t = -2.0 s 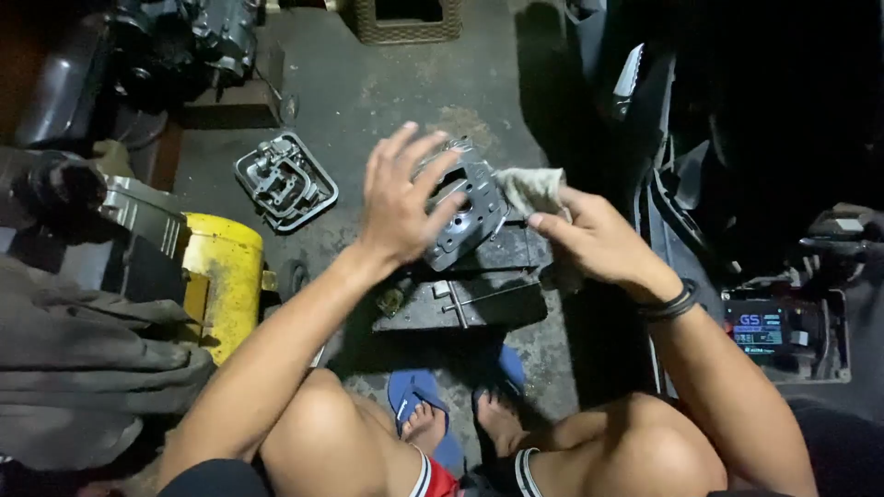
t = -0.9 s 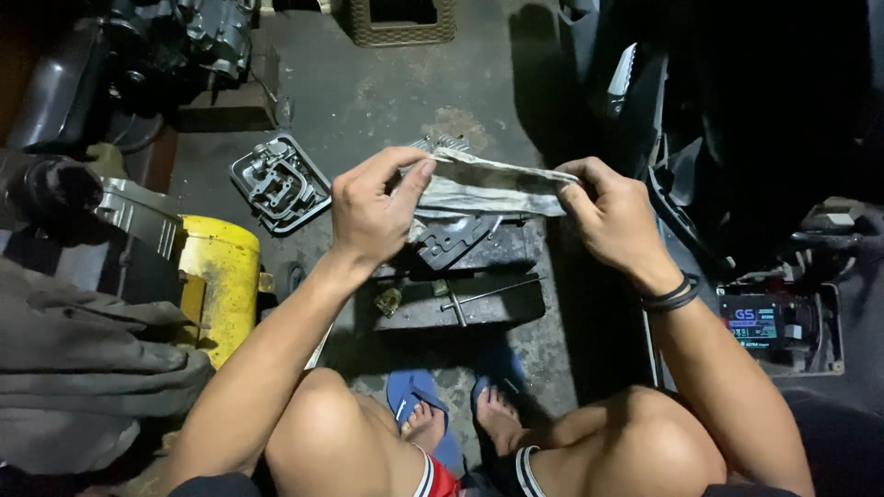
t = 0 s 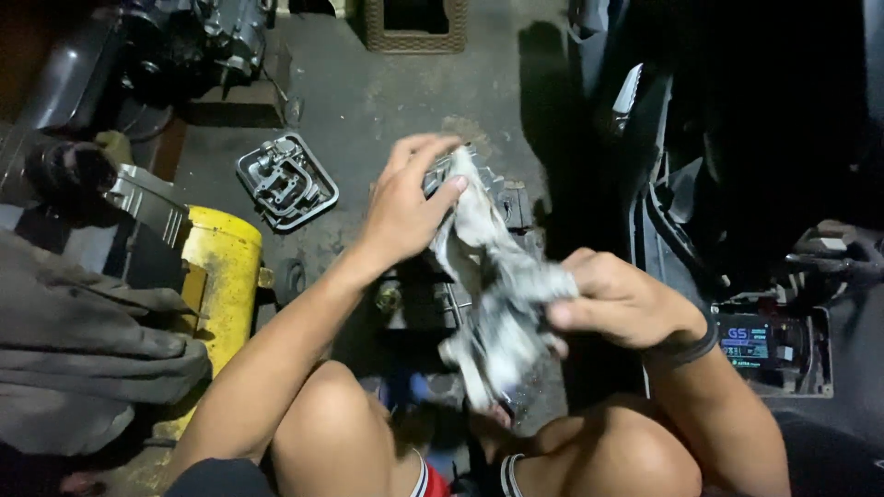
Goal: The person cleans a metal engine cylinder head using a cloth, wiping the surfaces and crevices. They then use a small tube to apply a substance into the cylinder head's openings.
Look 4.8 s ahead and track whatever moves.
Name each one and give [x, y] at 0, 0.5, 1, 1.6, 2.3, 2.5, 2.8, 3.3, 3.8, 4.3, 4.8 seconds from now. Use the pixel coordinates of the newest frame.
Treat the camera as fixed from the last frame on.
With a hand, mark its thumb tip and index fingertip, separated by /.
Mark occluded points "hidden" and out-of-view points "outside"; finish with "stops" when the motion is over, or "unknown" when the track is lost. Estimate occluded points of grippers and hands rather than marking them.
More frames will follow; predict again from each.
stained white cloth rag: [497, 283] [493, 280] [501, 282] [494, 275] [501, 271] [491, 266] [485, 257] [507, 279] [502, 250] [502, 242] [515, 252]
left hand: [463, 180]/[457, 141] [511, 258]/[527, 239] [516, 267]/[533, 247] [484, 289]/[506, 256] [501, 273]/[506, 243] [498, 256]/[504, 226] [490, 309]/[478, 153] [515, 262]/[524, 253] [515, 277]/[509, 278] [512, 263]/[493, 261] [502, 291]/[507, 196]
right hand: [548, 321]/[565, 352] [510, 305]/[516, 310] [492, 312]/[500, 314] [481, 292]/[503, 333] [532, 305]/[587, 360] [517, 310]/[567, 366] [528, 277]/[528, 314] [548, 259]/[496, 294] [612, 231]/[499, 286] [605, 238]/[506, 277] [690, 265]/[528, 268]

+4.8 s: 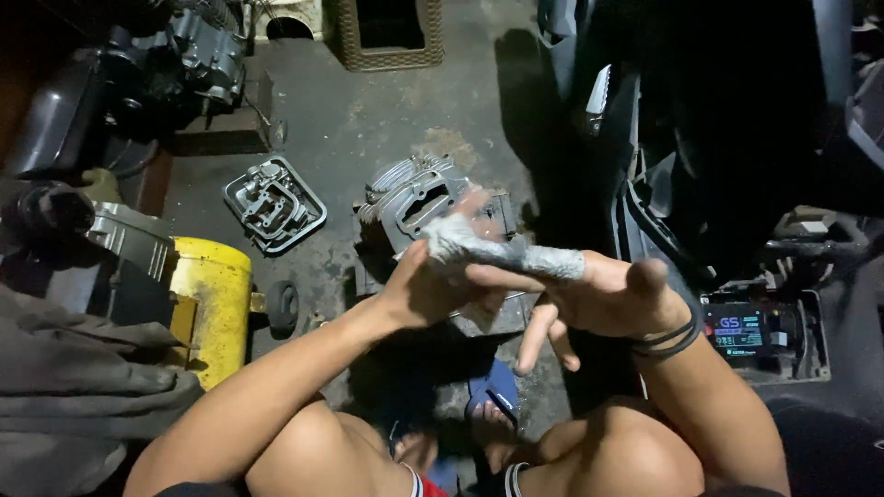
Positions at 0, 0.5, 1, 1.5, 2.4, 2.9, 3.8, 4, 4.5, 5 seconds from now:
stained white cloth rag: [497, 257] [502, 255] [490, 258] [494, 268] [474, 236] [472, 311] [500, 267] [509, 271] [490, 287] [505, 299]
left hand: [490, 295]/[488, 199] [480, 311]/[442, 315] [464, 310]/[445, 326] [459, 319]/[440, 335] [350, 253]/[468, 222] [385, 386]/[483, 211] [492, 304]/[447, 220] [448, 263]/[457, 266] [480, 296]/[477, 310] [474, 352]/[510, 343]
right hand: [667, 262]/[509, 273] [672, 269]/[542, 196] [573, 239]/[538, 181] [554, 276]/[561, 274] [484, 321]/[527, 318] [521, 357]/[468, 322] [564, 282]/[537, 325] [566, 283]/[515, 307] [555, 292]/[555, 332] [519, 276]/[539, 254]

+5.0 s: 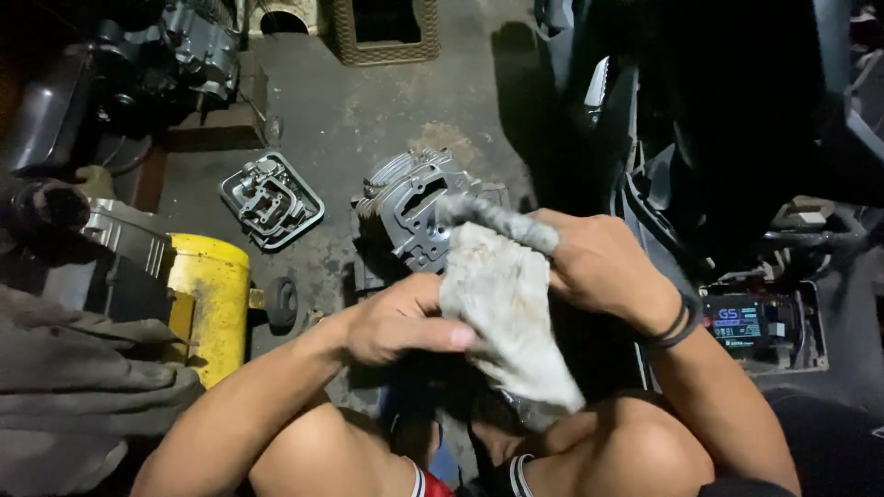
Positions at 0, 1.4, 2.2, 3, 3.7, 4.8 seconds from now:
stained white cloth rag: [503, 290] [504, 240] [502, 259] [464, 212] [449, 226] [447, 234]
left hand: [473, 343]/[508, 334] [477, 258]/[478, 266] [473, 277]/[491, 236] [440, 228]/[433, 207] [432, 196]/[427, 164] [431, 194]/[426, 166]
right hand: [517, 267]/[537, 245] [559, 316]/[516, 282] [485, 287]/[506, 309] [461, 235]/[455, 211] [442, 248]/[467, 243] [434, 246]/[453, 251]

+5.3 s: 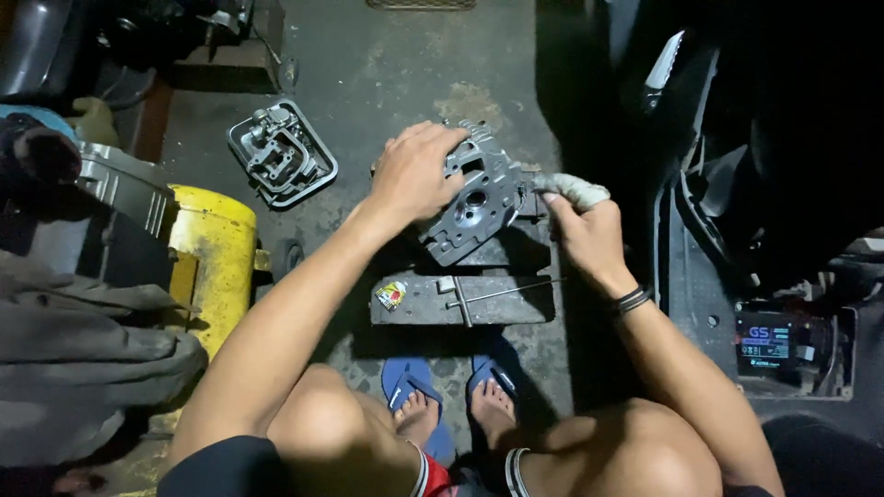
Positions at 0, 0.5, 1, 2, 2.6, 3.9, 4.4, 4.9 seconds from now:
stained white cloth rag: [569, 191] [593, 191] [546, 158] [522, 146] [517, 249] [484, 251] stops
silver engine cylinder head: [463, 197] [451, 205] [448, 193] [444, 160] [467, 184] [441, 173] stops
left hand: [461, 174]/[465, 132] [443, 183]/[457, 147] [439, 164]/[453, 134] [458, 118]/[419, 98] [482, 146]/[474, 115] stops
right hand: [545, 199]/[541, 186] [578, 191]/[563, 186] [495, 179]/[517, 151] [526, 146]/[497, 149] [507, 268]/[505, 233] [477, 277]/[502, 294] [474, 268]/[492, 273] [475, 272]/[475, 263]

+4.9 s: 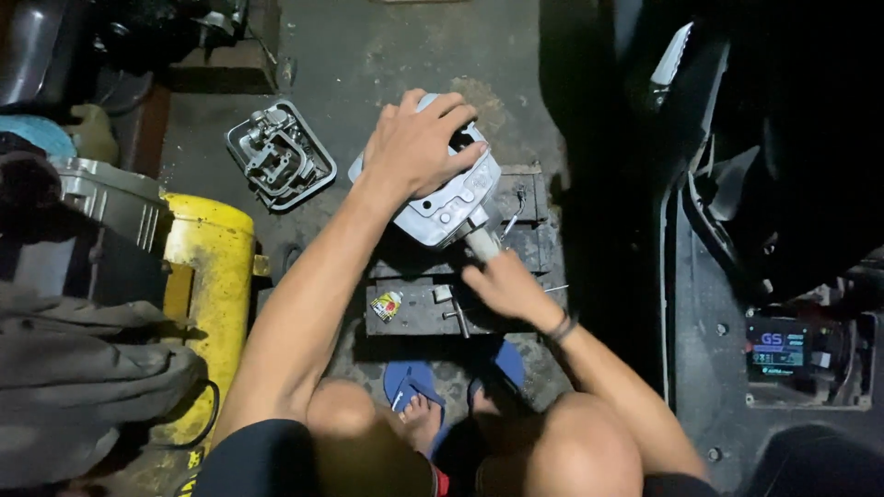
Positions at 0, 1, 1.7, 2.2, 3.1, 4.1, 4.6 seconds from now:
stained white cloth rag: [482, 244] [480, 249] [484, 253] [480, 247] [486, 252] [507, 277] [475, 246]
silver engine cylinder head: [431, 175] [433, 181] [428, 181] [430, 176] [433, 182] [447, 190] [427, 178]
left hand: [480, 150]/[470, 113] [484, 155]/[474, 121] [483, 145]/[471, 121] [488, 144]/[475, 118] [489, 149]/[477, 120] [472, 257]/[455, 190] [452, 252]/[444, 187]
right hand: [472, 273]/[473, 263] [498, 248]/[503, 285] [524, 247]/[513, 294] [525, 225]/[487, 267] [531, 239]/[503, 296] [486, 317]/[510, 312] [484, 262]/[487, 274]

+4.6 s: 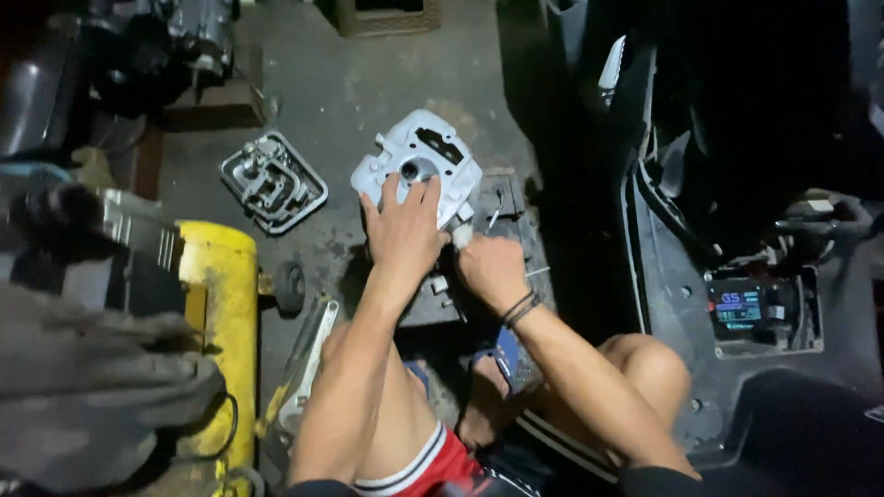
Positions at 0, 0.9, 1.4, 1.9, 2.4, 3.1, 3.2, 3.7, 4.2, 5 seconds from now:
stained white cloth rag: [463, 235] [473, 242] [480, 244] [476, 243] [474, 236] [477, 236] [475, 235] [480, 243] [471, 236] [472, 243]
silver engine cylinder head: [417, 173] [431, 167] [434, 161] [433, 161] [436, 162] [436, 161] [434, 156] [441, 165] stops
left hand: [442, 238]/[433, 180] [451, 238]/[447, 176] [454, 231]/[449, 172] [449, 233]/[447, 174] [450, 233]/[450, 174] [450, 234]/[451, 175] [449, 231]/[451, 171] [457, 156]/[428, 128] stops
right hand: [471, 249]/[474, 260] [470, 261]/[485, 277] [469, 269]/[495, 282] [462, 266]/[488, 281] [453, 252]/[478, 268] [454, 250]/[477, 270] [449, 247]/[473, 269] [450, 268]/[455, 290] [484, 238]/[485, 262] [518, 236]/[469, 242]

